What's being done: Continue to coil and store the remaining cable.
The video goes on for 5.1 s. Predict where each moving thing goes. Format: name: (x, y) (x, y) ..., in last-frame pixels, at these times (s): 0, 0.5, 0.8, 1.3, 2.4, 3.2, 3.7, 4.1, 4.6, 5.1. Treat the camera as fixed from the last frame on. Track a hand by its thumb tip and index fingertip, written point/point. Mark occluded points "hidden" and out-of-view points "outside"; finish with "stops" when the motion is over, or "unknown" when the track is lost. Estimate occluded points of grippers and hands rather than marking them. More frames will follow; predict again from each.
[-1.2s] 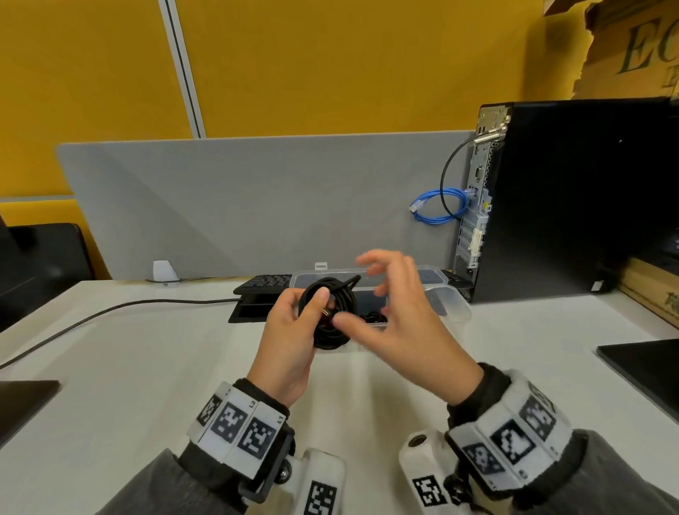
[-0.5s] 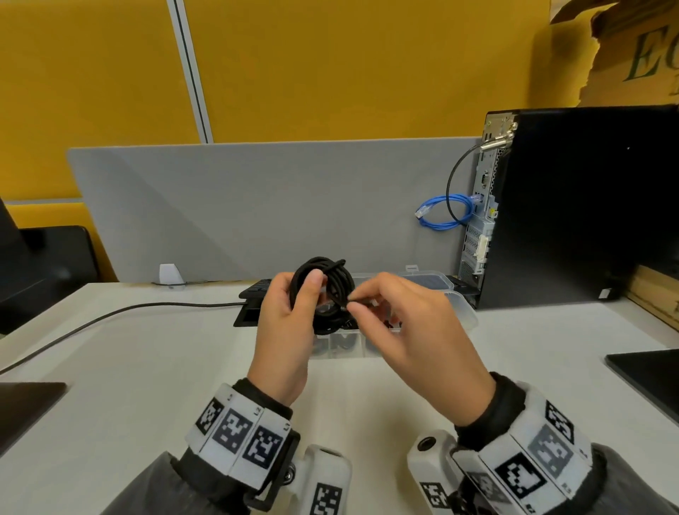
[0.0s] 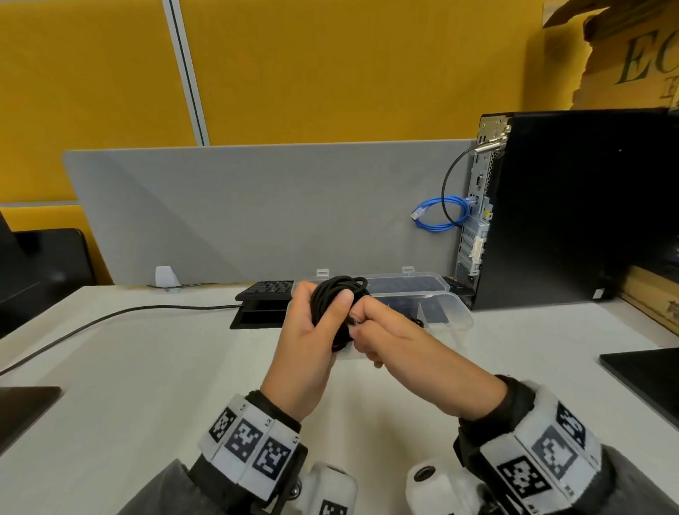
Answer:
coiled black cable: (337, 310) (323, 311) (320, 312) (346, 319) (414, 308) (448, 321) (457, 286) (436, 309) (438, 311) (441, 314)
left hand: (361, 293)/(344, 295) (341, 282)/(347, 279) (334, 278)/(341, 282) (352, 286)/(364, 284) (422, 268)/(396, 256) (431, 251)/(460, 282) (451, 272)/(446, 280) (411, 323)/(411, 325) (407, 327)/(427, 310) (412, 324)/(417, 325)
right hand: (345, 323)/(355, 337) (331, 322)/(372, 353) (357, 311)/(373, 331) (366, 290)/(348, 293) (416, 286)/(405, 278) (441, 310)/(426, 277) (457, 273)/(447, 265) (438, 294)/(435, 289) (438, 299)/(441, 296) (426, 318)/(417, 307)

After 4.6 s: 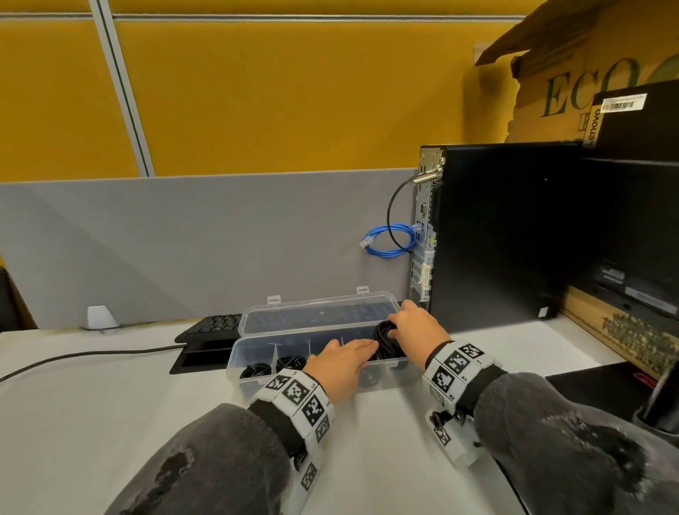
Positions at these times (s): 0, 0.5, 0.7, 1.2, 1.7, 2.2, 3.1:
coiled black cable: (389, 341) (389, 346) (389, 348) (395, 366) (394, 369) (394, 354) (379, 364)
clear plastic compartment box with hinged lid: (321, 347) (321, 347) (321, 347) (323, 350) (321, 349) (317, 358) (293, 386)
left hand: (357, 362)/(378, 341) (361, 358)/(369, 357) (353, 359)/(358, 370) (352, 356)/(359, 367) (353, 352)/(360, 369) (338, 361)/(346, 357) (231, 380)/(228, 339)
right hand: (389, 328)/(393, 324) (376, 351)/(368, 339) (378, 349)/(371, 337) (377, 348)/(375, 346) (387, 344)/(391, 341) (400, 338)/(397, 315) (387, 374)/(393, 335)

